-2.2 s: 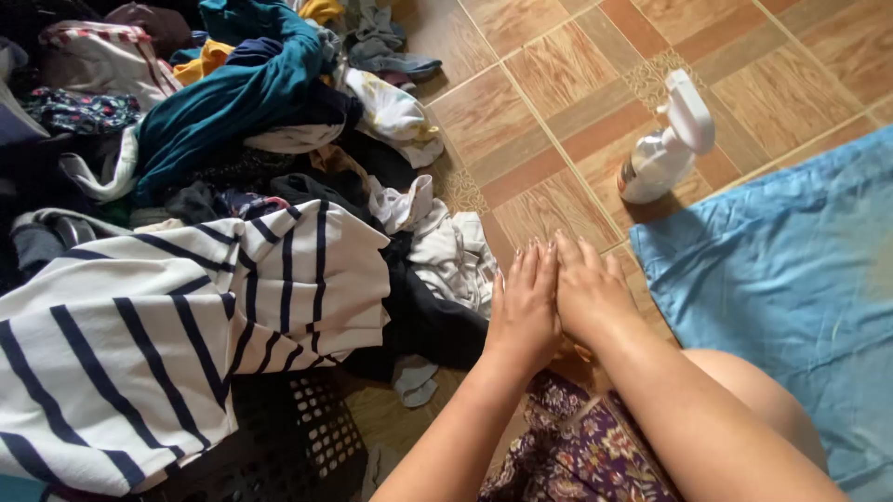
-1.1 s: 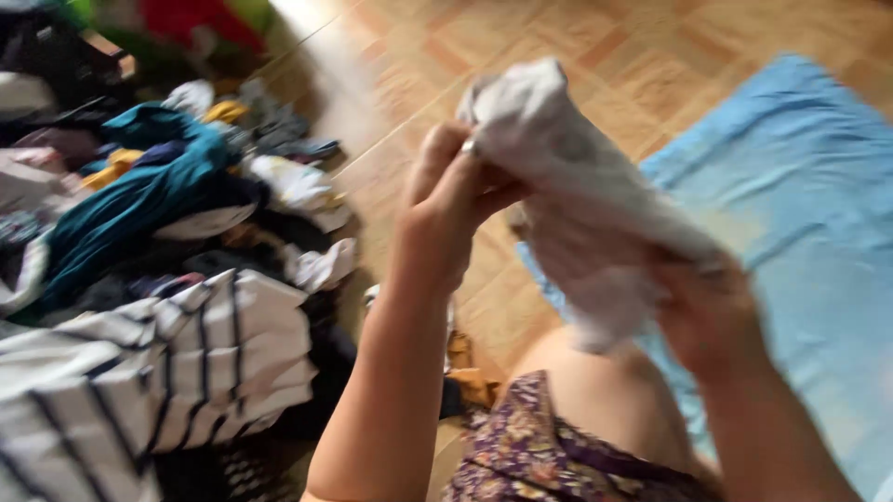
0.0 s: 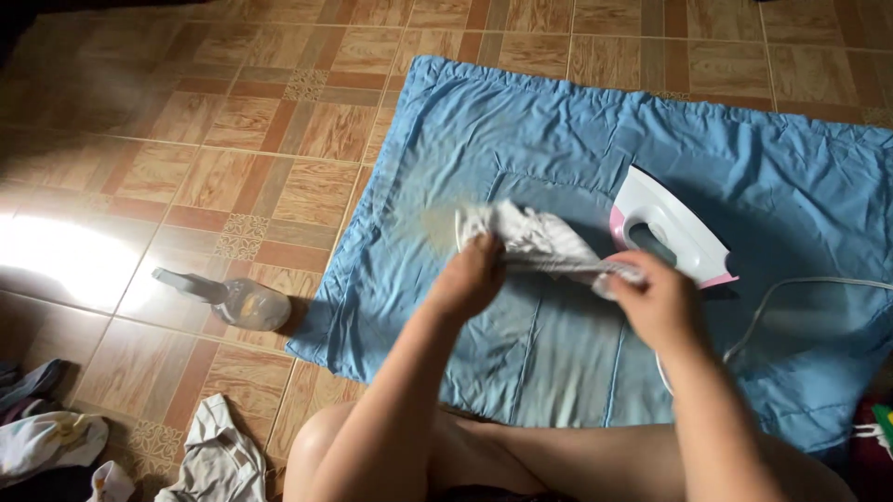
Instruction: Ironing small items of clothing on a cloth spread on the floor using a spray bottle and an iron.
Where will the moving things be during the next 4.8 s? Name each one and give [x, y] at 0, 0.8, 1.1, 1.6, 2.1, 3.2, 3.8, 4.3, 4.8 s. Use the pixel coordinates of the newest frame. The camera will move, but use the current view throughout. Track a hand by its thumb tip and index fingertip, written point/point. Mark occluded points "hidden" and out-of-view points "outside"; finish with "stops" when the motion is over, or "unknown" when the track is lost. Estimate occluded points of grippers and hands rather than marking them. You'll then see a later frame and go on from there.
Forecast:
grey and white striped shorts: [537, 244] [533, 223] [512, 277] [514, 278] [514, 278] [510, 283] [551, 294] [549, 183] [533, 247]
clear spray bottle with white trigger: [240, 300] [240, 300] [240, 300] [264, 295] [519, 272] [669, 357] [706, 340] [699, 325] [644, 340]
left hand: [502, 261]/[498, 247] [460, 276]/[459, 275] [402, 274]/[396, 248] [247, 276]/[234, 274] [547, 320]/[567, 286] [549, 392]/[571, 361] [561, 253]/[522, 181] [572, 245]/[467, 203] [550, 345]/[514, 297]
right hand: [609, 279]/[613, 261] [628, 279]/[628, 266] [582, 374]/[578, 340] [581, 361]/[583, 331] [527, 320]/[544, 241] [639, 307]/[635, 289] [687, 281]/[691, 262] [695, 271]/[699, 254] [602, 293]/[607, 277]

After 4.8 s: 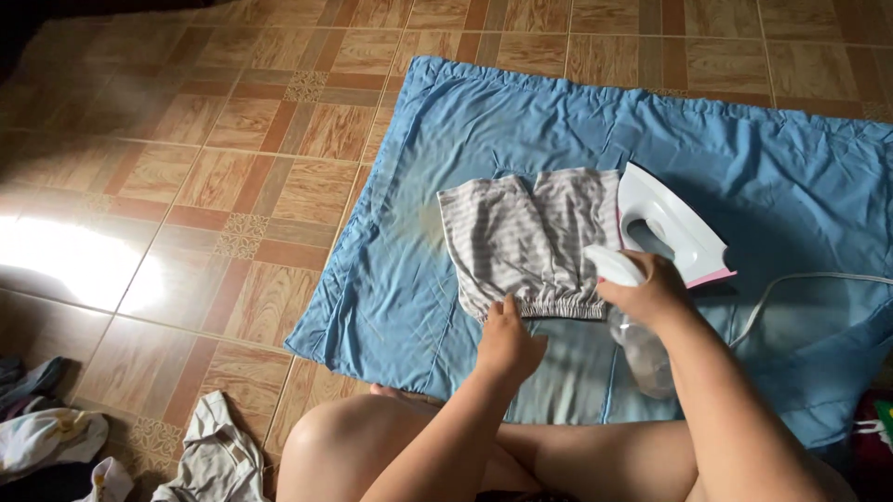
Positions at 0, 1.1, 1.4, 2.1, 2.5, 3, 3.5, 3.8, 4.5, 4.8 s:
grey and white striped shorts: [530, 244] [541, 249] [539, 244] [553, 261] [542, 301] [520, 240] [511, 234] [515, 253] [507, 266] [513, 265]
clear spray bottle with white trigger: [638, 328] [276, 275] stops
left hand: [547, 338]/[511, 292] [298, 273]/[231, 270] [389, 296]/[365, 273] [417, 224]/[423, 220] [445, 199]/[443, 207] [424, 231]/[384, 190] [474, 270]/[451, 266] [455, 279]/[423, 258] [566, 364]/[575, 325] [572, 377]/[596, 349]
right hand: [598, 286]/[603, 270] [589, 323]/[588, 282] [605, 300]/[596, 289] [668, 278]/[671, 245] [688, 265]/[689, 230] [510, 392]/[514, 341] [584, 295]/[601, 277] [610, 340]/[613, 327] [599, 267]/[606, 270] [603, 262]/[609, 258]

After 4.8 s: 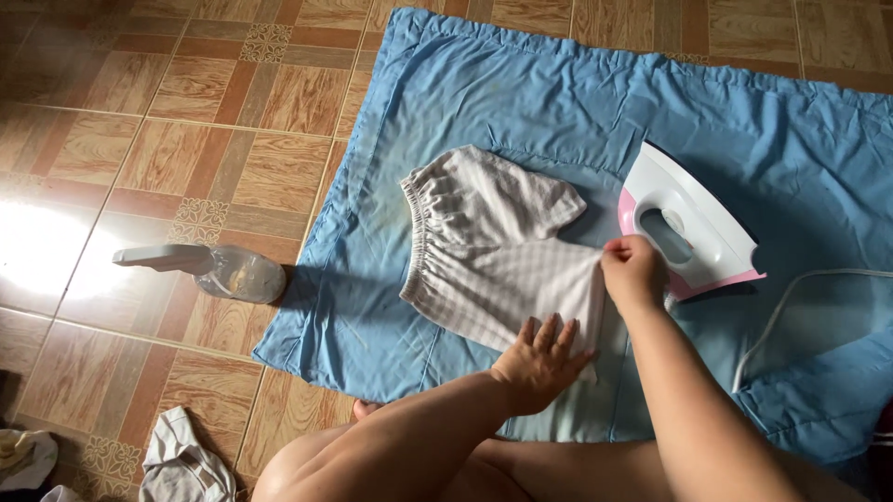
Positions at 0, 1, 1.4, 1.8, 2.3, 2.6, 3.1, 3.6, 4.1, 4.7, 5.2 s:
grey and white striped shorts: [502, 254] [500, 258] [508, 259] [510, 255] [496, 253] [511, 251] [499, 276] [514, 254] [510, 274] [496, 317] [485, 303]
pink and white iron: [684, 224] [561, 308] [523, 345] [516, 314] [547, 279] [548, 361] [514, 263] [687, 281] [739, 281] stops
left hand: [567, 381]/[593, 351] [420, 315]/[414, 291] [415, 308]/[410, 293] [422, 305]/[413, 291] [417, 300]/[410, 290] [414, 300]/[408, 288] [412, 300]/[410, 287] [412, 295]/[407, 283] [422, 318]/[409, 321] [391, 335]/[400, 282] [394, 302]/[384, 256]
right hand: [601, 255]/[607, 250] [547, 315]/[585, 300] [519, 345]/[549, 328] [504, 330]/[532, 304] [530, 276]/[569, 281] [546, 368]/[569, 338] [487, 273]/[529, 259] [671, 271]/[707, 266] [606, 389]/[592, 382] [558, 266]/[586, 235] [521, 201]/[539, 156]

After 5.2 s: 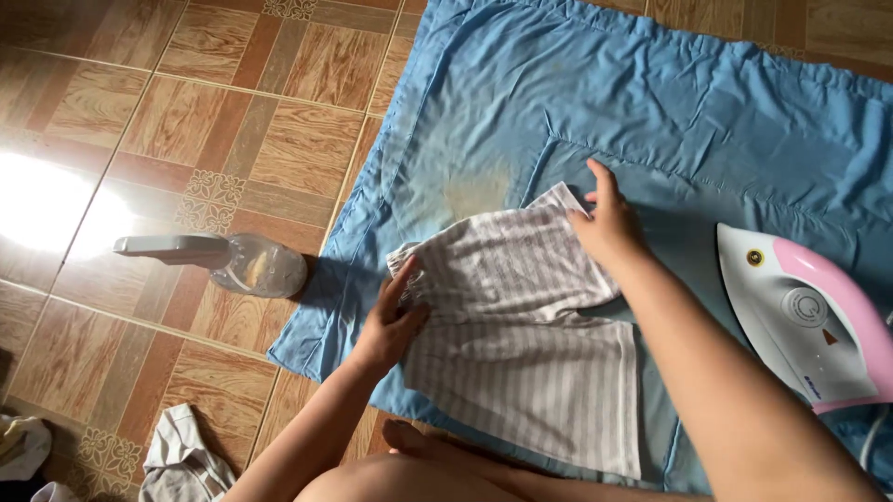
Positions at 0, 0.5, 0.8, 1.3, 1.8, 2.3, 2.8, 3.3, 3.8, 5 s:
grey and white striped shorts: [523, 321] [533, 324] [532, 325] [519, 326] [518, 325] [525, 323] [565, 326] [648, 282] [587, 227] [533, 229]
pink and white iron: [805, 315] [805, 315] [775, 325] [570, 226] [539, 282] [524, 254] [752, 269] [752, 269] [752, 269] [599, 292]
left hand: [426, 312]/[417, 262] [434, 302]/[419, 241] [437, 311]/[423, 246] [435, 308]/[413, 241] [427, 304]/[411, 242] [413, 280]/[394, 244] [531, 280]/[527, 268] [585, 192]/[580, 174] [437, 156]/[469, 106] [438, 283]/[451, 240]
right hand: [568, 212]/[593, 165] [749, 253]/[782, 214] [708, 294]/[734, 275] [548, 213]/[583, 200] [537, 311]/[534, 273] [500, 261]/[539, 251] [706, 262]/[758, 158] [809, 249]/[804, 220] [605, 401]/[595, 320] [578, 320]/[596, 289]

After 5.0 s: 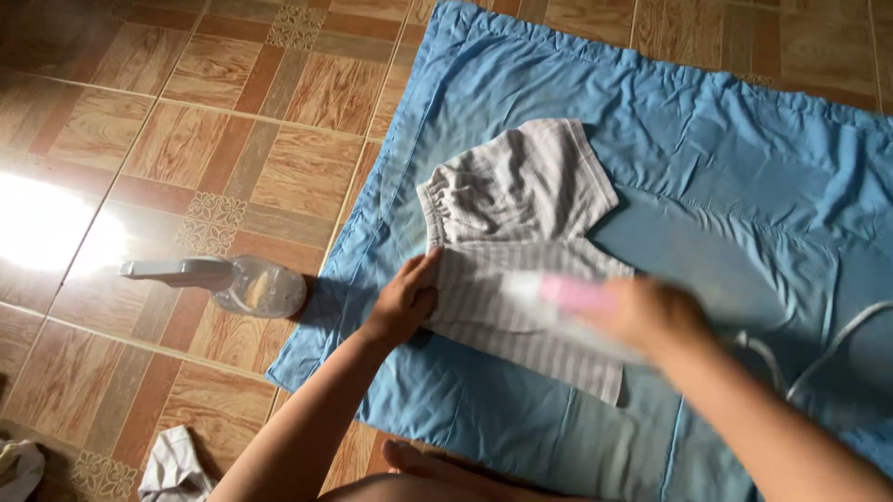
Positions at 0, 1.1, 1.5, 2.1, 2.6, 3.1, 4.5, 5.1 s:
grey and white striped shorts: [523, 244] [525, 243] [529, 248] [515, 251] [535, 249] [544, 320] [534, 348] [548, 315]
pink and white iron: [586, 307] [566, 357] [525, 316] [589, 295] [754, 300] [754, 300] [496, 282] [704, 238]
left hand: [431, 297]/[443, 255] [440, 278]/[423, 282] [430, 274]/[416, 281] [430, 275]/[418, 281] [445, 280]/[422, 280] [443, 372]/[430, 375] [413, 253]/[413, 267] [421, 258]/[422, 271]
right hand: [567, 334]/[584, 303] [565, 383]/[589, 358] [512, 340]/[531, 308] [576, 298]/[608, 287] [598, 404]/[601, 341] [638, 458]/[616, 439] [475, 271]/[515, 267] [683, 211]/[727, 232]

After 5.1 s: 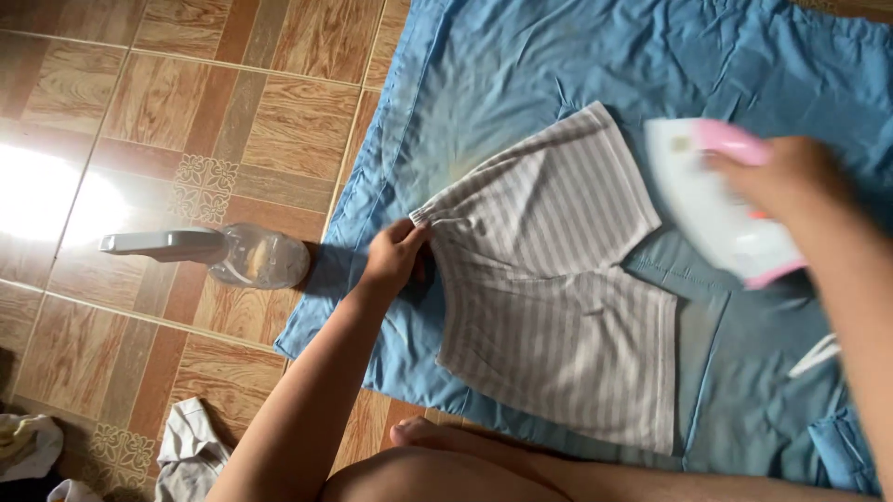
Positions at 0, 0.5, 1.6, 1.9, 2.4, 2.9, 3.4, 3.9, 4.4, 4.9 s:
grey and white striped shorts: [555, 279] [573, 296] [649, 457] [695, 484] [666, 462] [642, 280] [602, 295] [609, 263] [594, 270] [597, 268]
pink and white iron: [726, 195] [824, 279] stops
left hand: [422, 222]/[424, 236] [538, 299]/[530, 288] [523, 363]/[512, 322] [550, 425]/[571, 424] [564, 375]/[584, 309] [518, 332]/[529, 327] [533, 298]/[537, 278] [523, 288]/[524, 234] [514, 294]/[516, 238] [517, 290]/[509, 227]
right hand: [702, 166]/[748, 188] [565, 341]/[569, 304] [851, 365]/[847, 340] outside [877, 418]/outside [743, 380]/[755, 367] [685, 334]/[676, 315] [667, 304]/[684, 248] [668, 311]/[670, 260] [732, 281]/[747, 264]

